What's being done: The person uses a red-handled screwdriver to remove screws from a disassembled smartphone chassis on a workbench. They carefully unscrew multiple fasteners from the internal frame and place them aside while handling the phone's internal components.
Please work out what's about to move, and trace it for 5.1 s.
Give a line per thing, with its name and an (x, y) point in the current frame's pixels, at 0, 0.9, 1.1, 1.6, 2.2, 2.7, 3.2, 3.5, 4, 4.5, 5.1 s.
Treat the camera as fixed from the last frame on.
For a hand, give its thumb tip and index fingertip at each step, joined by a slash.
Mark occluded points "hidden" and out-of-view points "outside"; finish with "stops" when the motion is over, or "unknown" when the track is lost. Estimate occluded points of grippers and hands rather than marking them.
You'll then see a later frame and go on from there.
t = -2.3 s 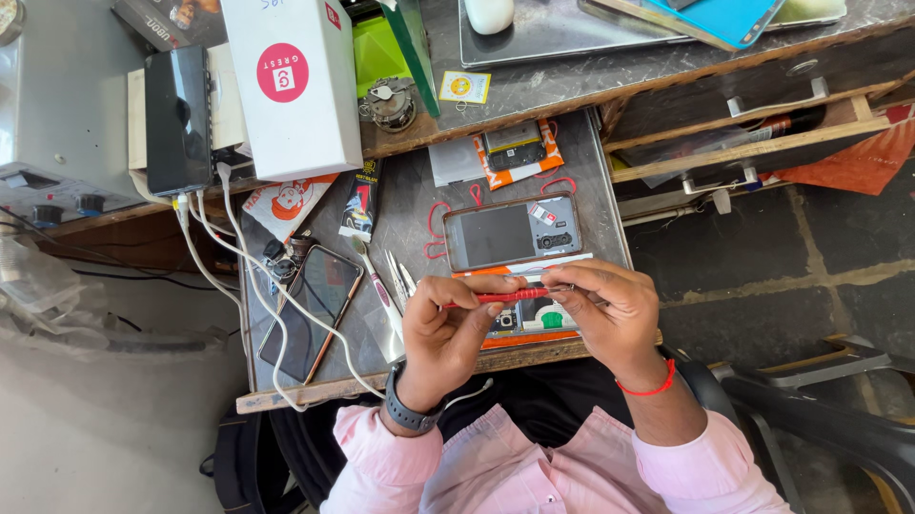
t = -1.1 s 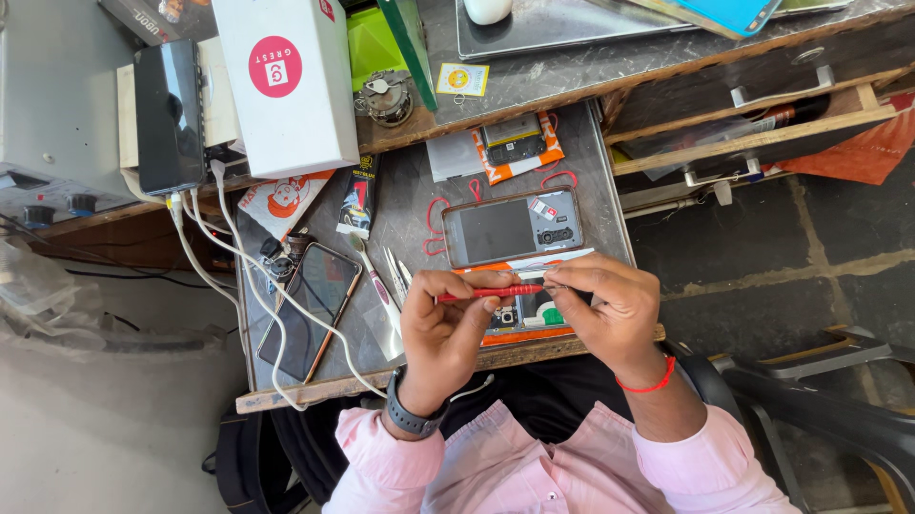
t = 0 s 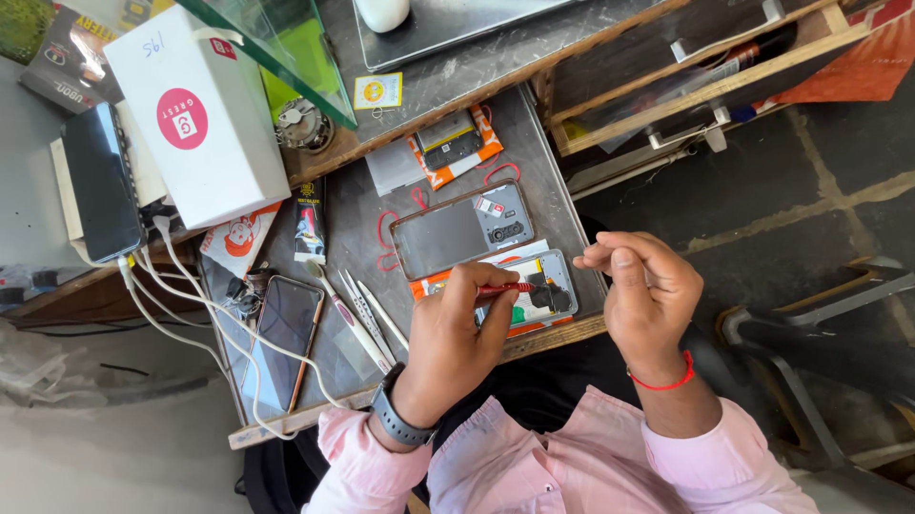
red-handled screwdriver: (495, 290) (513, 274) (517, 274) hidden hidden hidden hidden hidden hidden (514, 278) (487, 305)
left hand: (513, 290)/(494, 278) (529, 275)/(515, 263) (532, 276)/(521, 263) (563, 285)/(571, 248) (544, 291)/(585, 242) (546, 289)/(595, 243) (550, 289)/(584, 245) (554, 292)/(592, 245) (554, 297)/(587, 251) (524, 281)/(517, 231) (505, 309)/(462, 271)
right hand: (620, 246)/(602, 235) (625, 249)/(610, 237) (625, 249)/(610, 237) (625, 248)/(610, 239) (586, 236)/(573, 232) (585, 239)/(572, 234) (586, 235)/(573, 230) (591, 236)/(577, 231) (585, 239)/(576, 232) (576, 247)/(574, 236) (541, 287)/(539, 270)

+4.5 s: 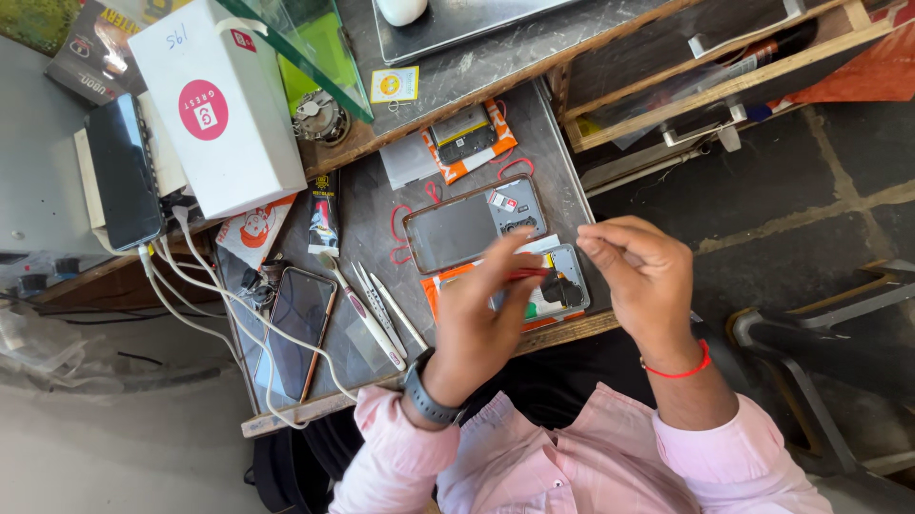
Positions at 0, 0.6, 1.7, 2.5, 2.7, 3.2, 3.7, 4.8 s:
red-handled screwdriver: (520, 274) (492, 302) (445, 294) (397, 306) (400, 307) (411, 298) hidden hidden
black inner phone cover plate: (559, 290) (546, 294) (539, 294) hidden hidden hidden hidden hidden
left hand: (531, 277)/(524, 227) (511, 306)/(467, 268) (452, 294)/(416, 253) (424, 296)/(387, 272) (427, 296)/(392, 271) (435, 294)/(423, 253) (430, 297)/(418, 255) (454, 308)/(439, 259)
right hand: (584, 242)/(582, 230) (548, 283)/(546, 266) (522, 299)/(522, 263) (502, 331)/(498, 305) (502, 335)/(498, 306) (506, 334)/(500, 306) (507, 334)/(501, 308) (529, 333)/(518, 305)

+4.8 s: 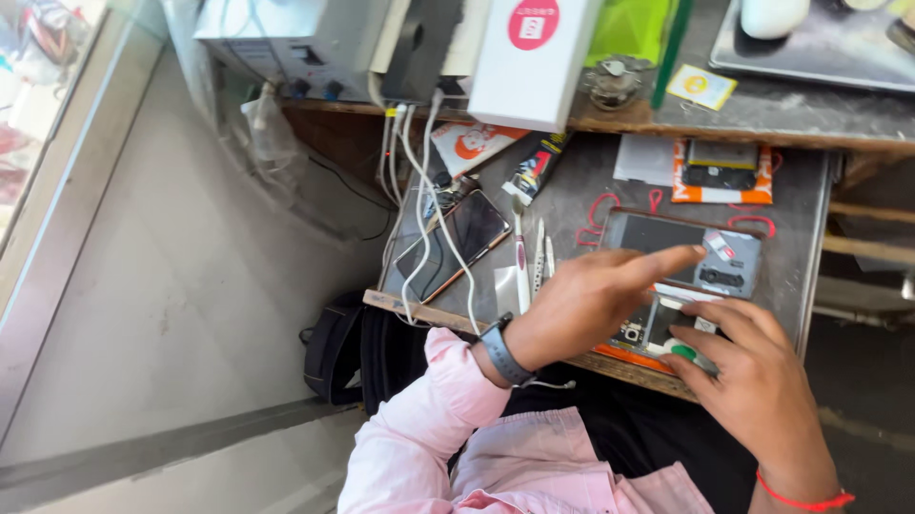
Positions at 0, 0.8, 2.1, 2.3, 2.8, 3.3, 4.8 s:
red-handled screwdriver: hidden (632, 293) (568, 302) (571, 307) hidden hidden hidden
left hand: (643, 299)/(688, 247) (644, 306)/(631, 243) (597, 311)/(580, 275) (597, 316)/(581, 278) (602, 325)/(620, 277) (597, 320)/(619, 280) (599, 322)/(639, 284)
right hand: (670, 361)/(674, 331) (679, 336)/(685, 315) (661, 347)/(667, 319) stops

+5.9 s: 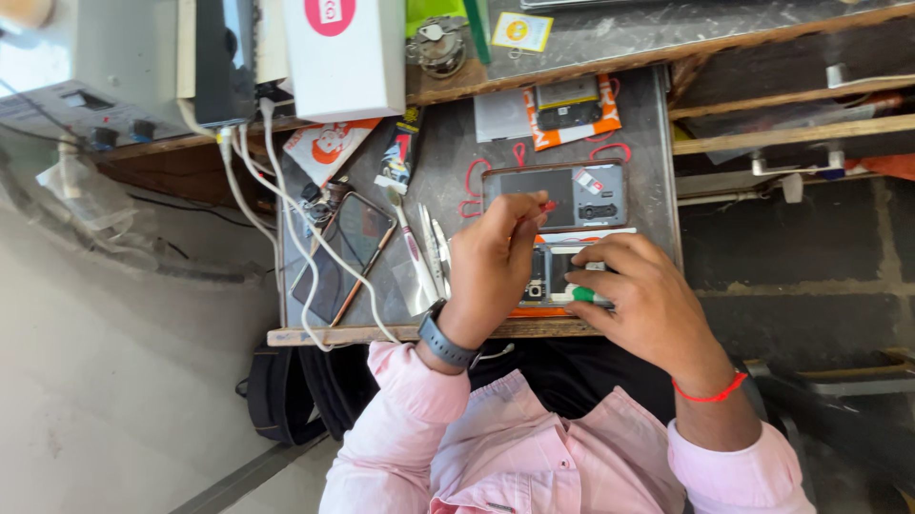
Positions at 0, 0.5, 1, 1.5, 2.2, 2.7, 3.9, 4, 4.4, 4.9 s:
red-handled screwdriver: (540, 213) (567, 194) (567, 207) (546, 258) (546, 273) (541, 266) (500, 271) (501, 267) (498, 267) hidden
left hand: (534, 216)/(533, 203) (556, 208)/(562, 190) (553, 216)/(555, 209) (543, 264)/(528, 252) (550, 274)/(532, 268) (547, 268)/(529, 258) (508, 281)/(506, 246) (506, 273)/(510, 238) (507, 273)/(511, 232) (510, 275)/(525, 227)
right hand: (573, 308)/(572, 282) (574, 309)/(574, 282) (574, 306)/(574, 278) (603, 278)/(615, 245) (604, 275)/(608, 262) (591, 285)/(603, 265) (578, 298)/(583, 266) stops

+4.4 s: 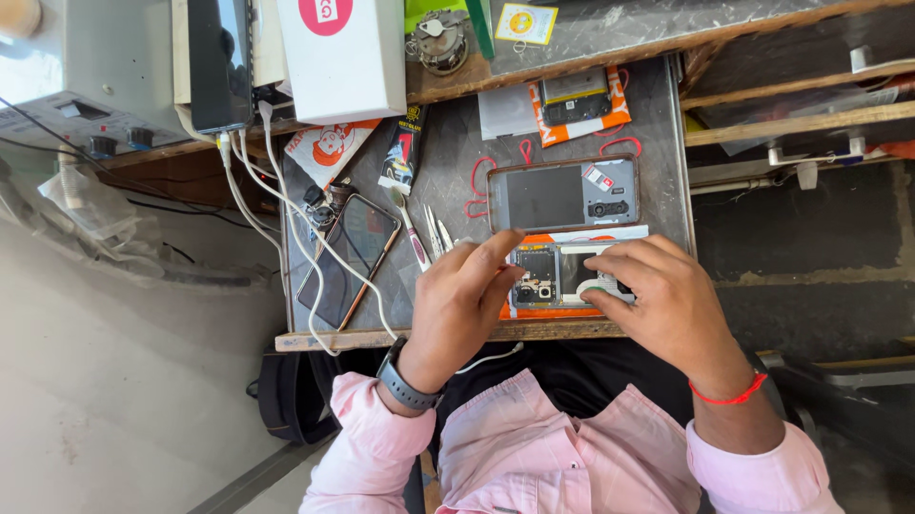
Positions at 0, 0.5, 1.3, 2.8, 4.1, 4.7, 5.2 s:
red-handled screwdriver: (506, 267) hidden hidden (540, 296) (538, 307) (549, 325) (548, 328)
left hand: (516, 273)/(519, 231) (519, 275)/(534, 226) (514, 275)/(533, 223) (551, 305)/(525, 250) (543, 316)/(509, 276) (566, 328)/(532, 308) (572, 331)/(533, 313)
right hand: (587, 298)/(592, 265) (588, 301)/(591, 266) (589, 299)/(592, 267) (597, 313)/(601, 298) (598, 320)/(606, 290) (609, 312)/(614, 295) (608, 315)/(612, 297)

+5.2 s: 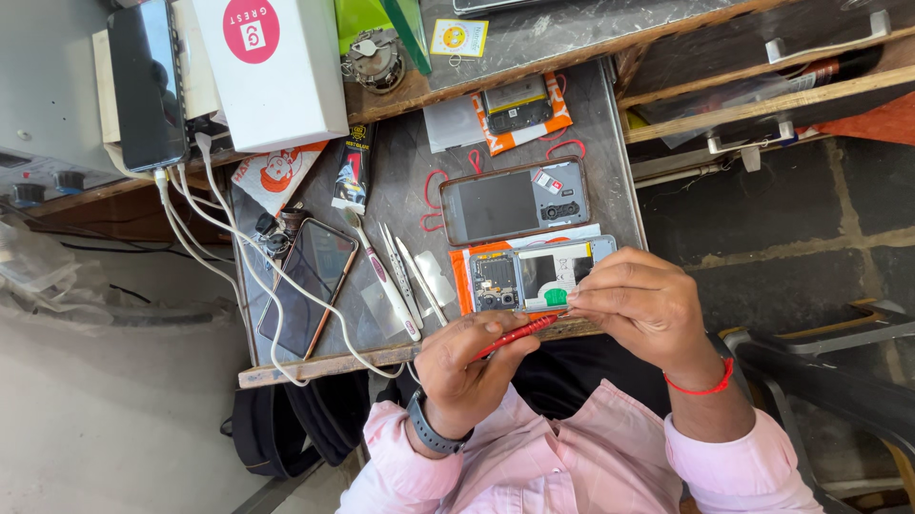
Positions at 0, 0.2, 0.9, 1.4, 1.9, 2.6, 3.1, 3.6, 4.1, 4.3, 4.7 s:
red-handled screwdriver: (512, 337) (513, 336) (503, 316) (516, 318) (528, 327) (465, 331) (474, 326) (465, 338) (500, 331) stops
left hand: (537, 337)/(495, 324) (536, 339)/(496, 326) (515, 325)/(487, 313) (529, 324)/(494, 318) (543, 332)/(498, 331) (487, 331)/(462, 325) (492, 327)/(474, 319) (485, 337)/(458, 330) (512, 337)/(481, 330) (513, 339)/(480, 337) (518, 332)/(480, 328)
right hand: (571, 315)/(572, 298) (572, 314)/(574, 297) (572, 312)/(575, 297) (583, 312)/(586, 295) (581, 308)/(585, 291) (551, 322)/(543, 290) (551, 317)/(549, 295) (549, 325)/(549, 295) (565, 322)/(568, 308) (568, 317)/(567, 307) (565, 318)/(559, 295)

